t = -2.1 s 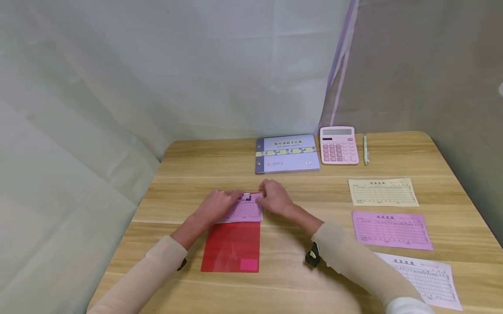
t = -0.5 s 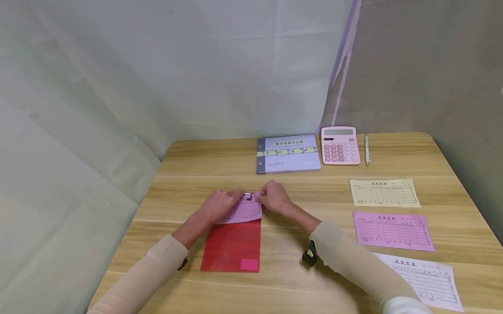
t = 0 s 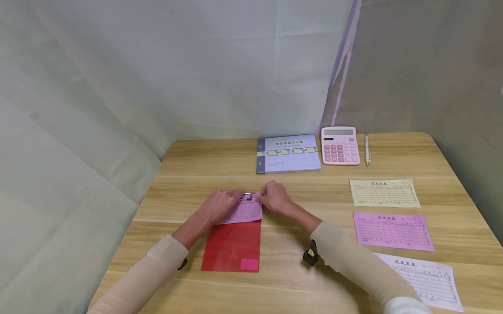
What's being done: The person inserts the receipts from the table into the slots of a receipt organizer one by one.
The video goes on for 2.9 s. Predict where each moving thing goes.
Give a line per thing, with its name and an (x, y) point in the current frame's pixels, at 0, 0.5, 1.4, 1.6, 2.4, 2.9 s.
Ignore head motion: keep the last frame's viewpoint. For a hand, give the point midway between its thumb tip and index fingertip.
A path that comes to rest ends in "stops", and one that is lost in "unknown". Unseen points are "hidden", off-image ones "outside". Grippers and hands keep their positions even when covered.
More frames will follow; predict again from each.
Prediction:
right hand: (249, 202) (251, 200) (250, 200) (250, 200) (251, 200) (278, 179)

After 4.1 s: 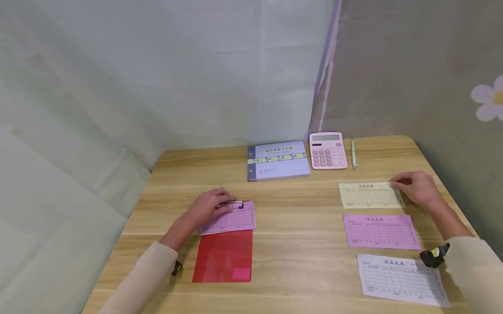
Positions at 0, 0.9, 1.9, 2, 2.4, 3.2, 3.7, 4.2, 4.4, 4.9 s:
yellow receipt: (371, 194) (334, 188) (248, 226) (244, 228) (231, 229) (231, 228) (230, 227) (230, 221) stops
right hand: (384, 183) (349, 174) (255, 205) (252, 206) (240, 209) (240, 210) (240, 209) stops

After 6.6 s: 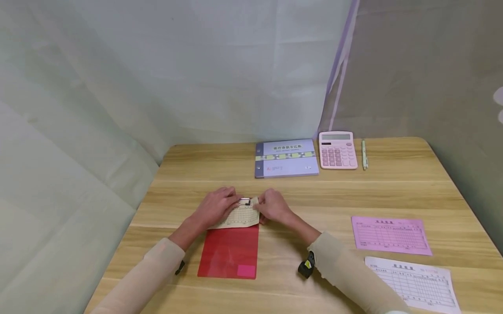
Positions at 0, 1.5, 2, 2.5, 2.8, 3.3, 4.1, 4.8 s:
right hand: (247, 211) (248, 211) (248, 212) (250, 211) (269, 200) (341, 190) (404, 219) (405, 226)

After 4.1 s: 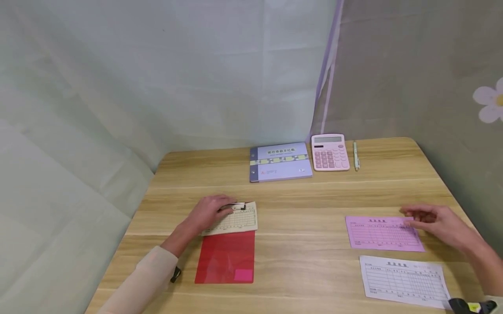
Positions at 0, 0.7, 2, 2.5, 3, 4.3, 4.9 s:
pink receipt: (384, 233) (384, 234) (299, 208) (258, 221) (242, 228) (233, 226) (233, 224)
right hand: (396, 217) (398, 224) (307, 185) (263, 199) (247, 207) (243, 210) (243, 209)

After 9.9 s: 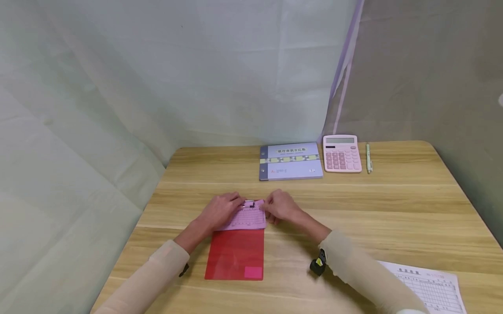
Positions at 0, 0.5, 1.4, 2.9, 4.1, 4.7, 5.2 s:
white receipt: (424, 288) (424, 288) (424, 288) (408, 265) (284, 219) (256, 226) (247, 226)
right hand: (255, 209) (302, 192) (425, 262) (424, 256) (288, 197) (258, 205) (251, 204)

